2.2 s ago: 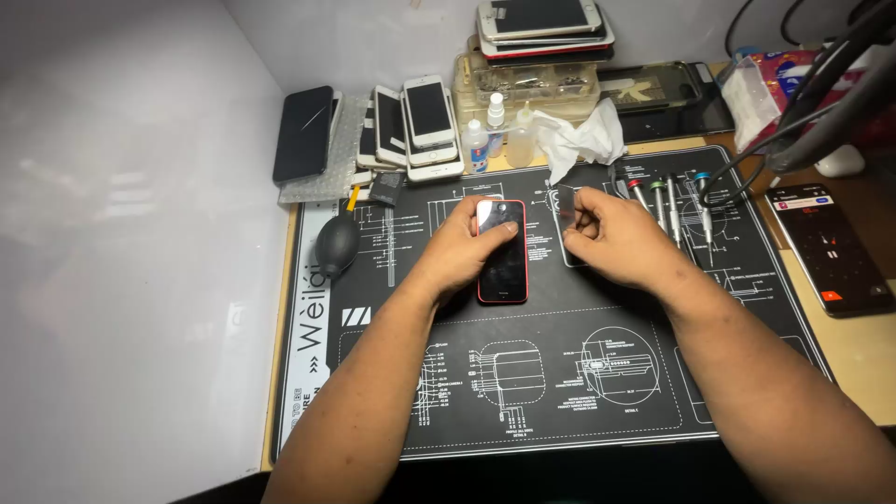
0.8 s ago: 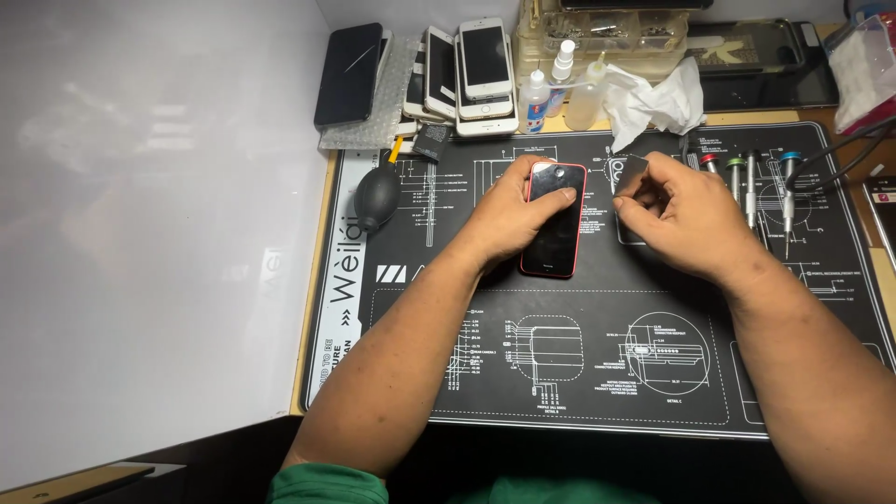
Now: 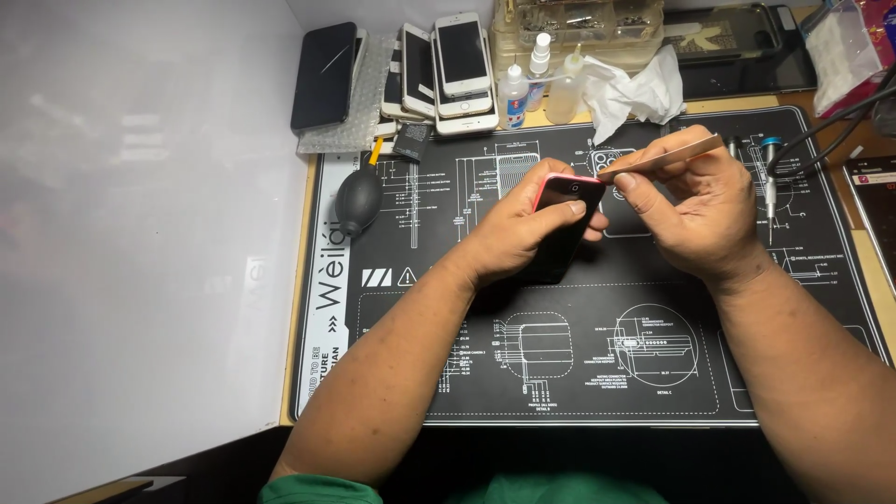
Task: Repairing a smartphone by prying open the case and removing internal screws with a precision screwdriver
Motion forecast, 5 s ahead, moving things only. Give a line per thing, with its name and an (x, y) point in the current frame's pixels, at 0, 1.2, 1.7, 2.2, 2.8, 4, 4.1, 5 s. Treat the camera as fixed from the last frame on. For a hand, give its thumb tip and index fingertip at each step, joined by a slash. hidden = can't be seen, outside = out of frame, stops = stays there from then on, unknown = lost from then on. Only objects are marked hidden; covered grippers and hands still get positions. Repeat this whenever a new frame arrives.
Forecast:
red smartphone: (560, 227) (561, 226) (572, 234) (577, 235) (570, 223) (561, 220) (556, 218) (553, 226)
thin flat metal pry tool: (661, 157) (637, 187) (660, 164) (652, 163) (650, 183) (634, 178) (628, 201) (617, 187)
left hand: (579, 207)/(577, 191) (548, 163)/(601, 197) (562, 176)/(610, 206) (567, 186)/(614, 215) (610, 248)/(608, 213) (570, 220)/(568, 219) (561, 215)/(561, 217) (572, 231)/(571, 234)
right hand: (622, 177)/(643, 163) (606, 192)/(604, 178) (627, 196)/(633, 180) (625, 206)/(629, 193) (613, 221)/(622, 200) (599, 219)/(605, 204) (592, 219)/(593, 212) (587, 236)/(588, 221)

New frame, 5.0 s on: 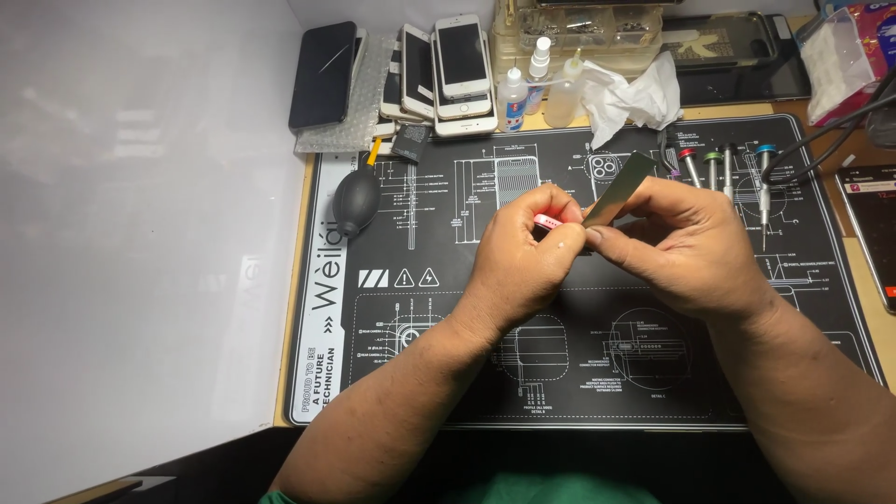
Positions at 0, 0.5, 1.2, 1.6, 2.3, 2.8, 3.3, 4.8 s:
red smartphone: (554, 228) (551, 223) (544, 221) (542, 224) (532, 228) (524, 211) stops
thin flat metal pry tool: (619, 190) (623, 212) (620, 223) (614, 215) (587, 234) (589, 225) (584, 226) (577, 239)
left hand: (573, 233)/(572, 236) (553, 214)/(574, 206) (542, 213)/(566, 201) (542, 214)/(564, 201) (534, 209)/(556, 196) (514, 193)/(533, 179) (509, 195)/(528, 185) (504, 204)/(515, 180)
right hand: (588, 238)/(589, 223) (580, 227)/(585, 224) (581, 224)/(585, 217) (578, 221)/(585, 218) (565, 234)/(566, 235) (550, 211)/(562, 220) (549, 212)/(556, 222) (548, 229)/(558, 237)

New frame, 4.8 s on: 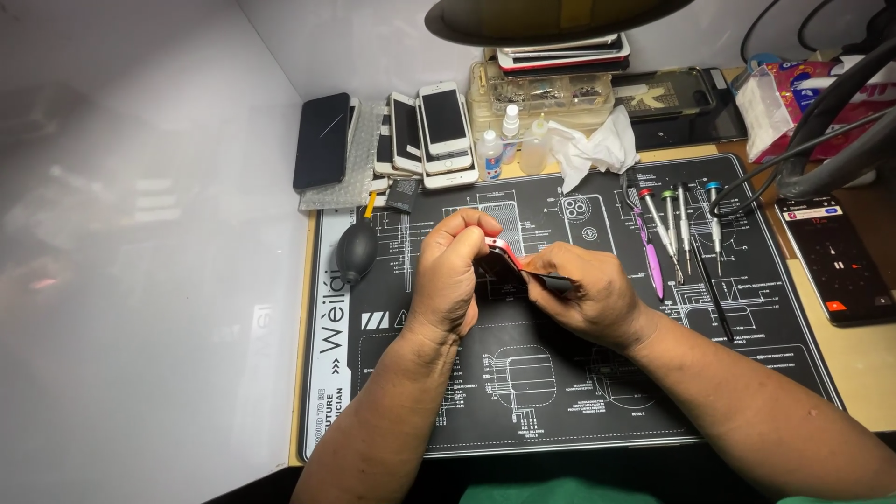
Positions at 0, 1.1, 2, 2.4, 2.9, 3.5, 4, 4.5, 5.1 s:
red smartphone: (503, 262) (513, 276) (504, 262) (510, 273) (519, 276) (523, 267) (542, 265) (562, 283) (552, 251)
thin flat metal pry tool: (552, 280) (558, 280) (553, 272) (551, 273) (556, 282) (612, 247) (623, 261) (616, 255) (614, 236)
left hand: (488, 251)/(496, 230) (516, 267)/(536, 247) (487, 250)/(489, 239) (503, 258)/(507, 246) (515, 261)/(525, 247) (532, 280)/(537, 230) (540, 289)/(546, 223) (553, 286)/(561, 247) (582, 292)/(538, 205)
right hand: (527, 272)/(535, 279) (537, 291)/(543, 292) (529, 277)/(543, 281) (536, 283)/(540, 283) (550, 291)/(543, 291) (570, 245)/(580, 251) (572, 255)/(587, 258) (577, 256)/(591, 259) (581, 222)/(583, 227)

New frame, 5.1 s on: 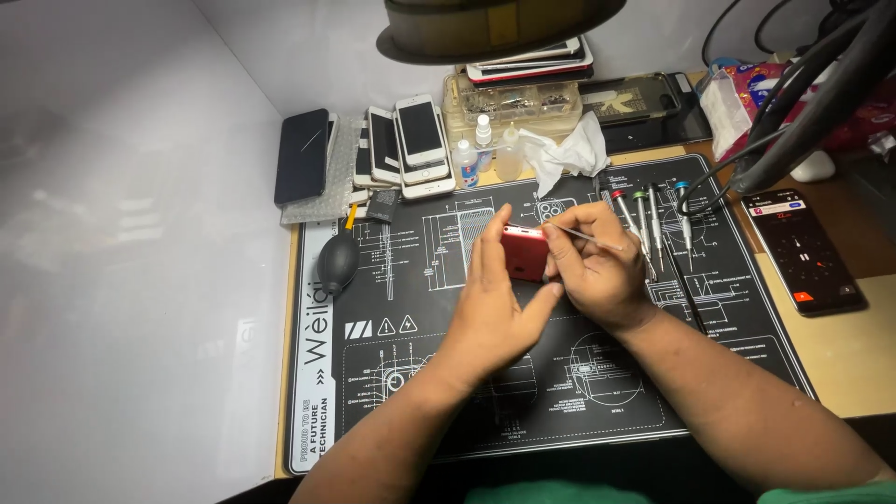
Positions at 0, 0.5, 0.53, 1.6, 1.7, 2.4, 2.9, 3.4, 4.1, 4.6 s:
thin flat metal pry tool: (582, 237) (581, 243) (580, 244) (584, 240) (583, 239) (575, 246) (571, 250) (568, 236) (577, 243) (572, 254)
left hand: (553, 292)/(507, 209) (546, 275)/(508, 203) (544, 273)/(509, 205) (549, 275)/(522, 207) (550, 275)/(521, 207) (546, 285)/(526, 207) (541, 276)/(516, 200) (535, 267)/(506, 204) (547, 280)/(524, 210) (539, 276)/(511, 203)
right hand: (551, 224)/(553, 228) (536, 243)/(545, 252) (538, 246)/(546, 255) (548, 262)/(554, 272) (546, 260)/(552, 271) (553, 270)/(558, 274) (552, 265)/(554, 271) (539, 253)/(541, 259) (548, 261)/(554, 268) (548, 269)/(550, 275)

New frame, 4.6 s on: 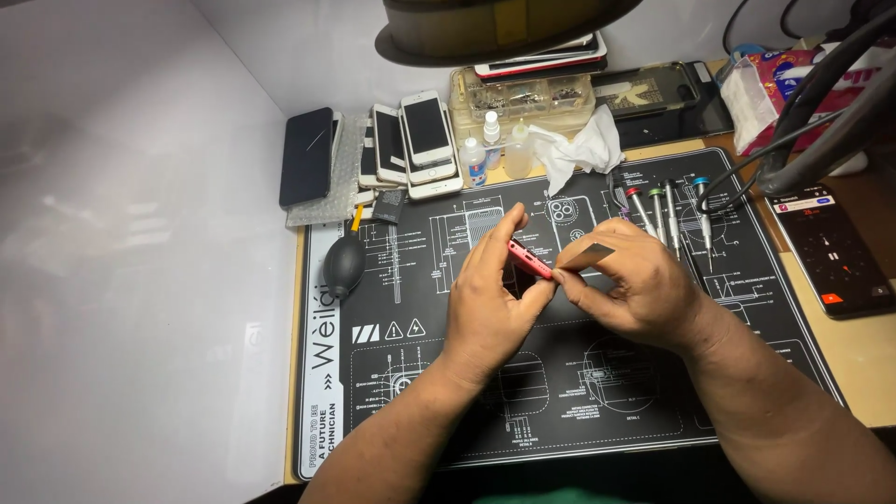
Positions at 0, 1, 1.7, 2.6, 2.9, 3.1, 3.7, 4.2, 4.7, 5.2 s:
red smartphone: (526, 265) (505, 245) (492, 251) (510, 257) (526, 262) (529, 265) (514, 254) (504, 250) stops
thin flat metal pry tool: (585, 259) (567, 262) (546, 290) (579, 271) (597, 252) (592, 271) (576, 276) (565, 287) (560, 284) (555, 288)
left hand: (550, 281)/(520, 206) (529, 265)/(497, 198) (499, 243)/(496, 212) (514, 238)/(518, 208) (543, 252)/(535, 211) (544, 251)/(534, 211) (526, 240)/(510, 204) (517, 234)/(501, 200) (510, 229)/(495, 198) (504, 226)/(497, 200)
right hand: (559, 274)/(562, 281) (532, 256)/(530, 258) (513, 265)/(514, 268) (530, 273)/(539, 282) (554, 275)/(561, 292) (555, 280)/(568, 295) (539, 270)/(548, 283) (526, 267)/(529, 272) (521, 266)/(521, 269) (517, 270)/(521, 278)

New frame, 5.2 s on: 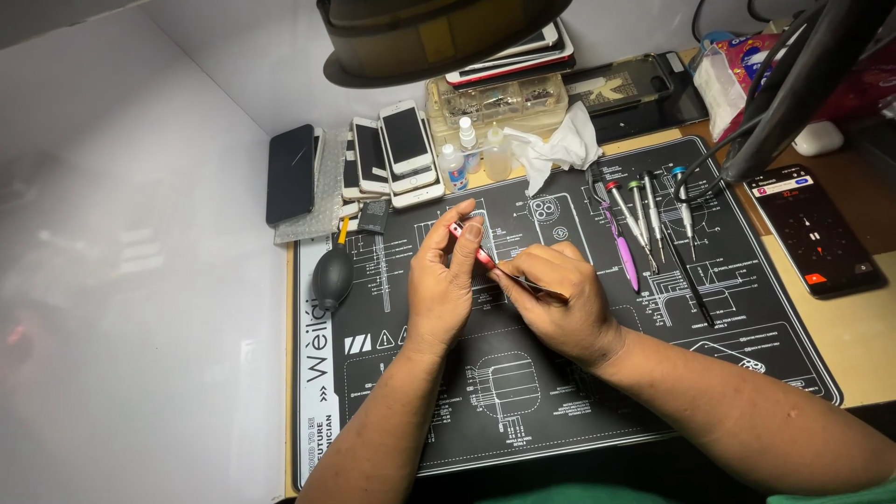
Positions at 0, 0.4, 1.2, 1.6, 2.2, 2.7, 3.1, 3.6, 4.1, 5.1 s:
red smartphone: (476, 251) (477, 248) (467, 261) (465, 266) (474, 273) (473, 271) (474, 275) (482, 272) (483, 246) (503, 251)
thin flat metal pry tool: (533, 287) (522, 292) (515, 301) (512, 304) (513, 286) (518, 292) (514, 291) (557, 255) (558, 283) hidden
left hand: (479, 230)/(473, 205) (480, 230)/(472, 207) (470, 267)/(469, 211) (464, 272)/(470, 221) (469, 272)/(477, 230) (473, 275)/(479, 233) (465, 272)/(477, 236) (465, 283)/(495, 235) (465, 272)/(481, 209) (501, 261)/(480, 195)
right hand: (495, 272)/(500, 279) (500, 270)/(508, 282) (491, 276)/(499, 290) (489, 285)/(497, 296) (516, 292)/(518, 291) (499, 287)/(519, 296) (506, 298)/(512, 292) (549, 288)/(560, 290) (538, 256)/(584, 269) (504, 270)/(495, 203)

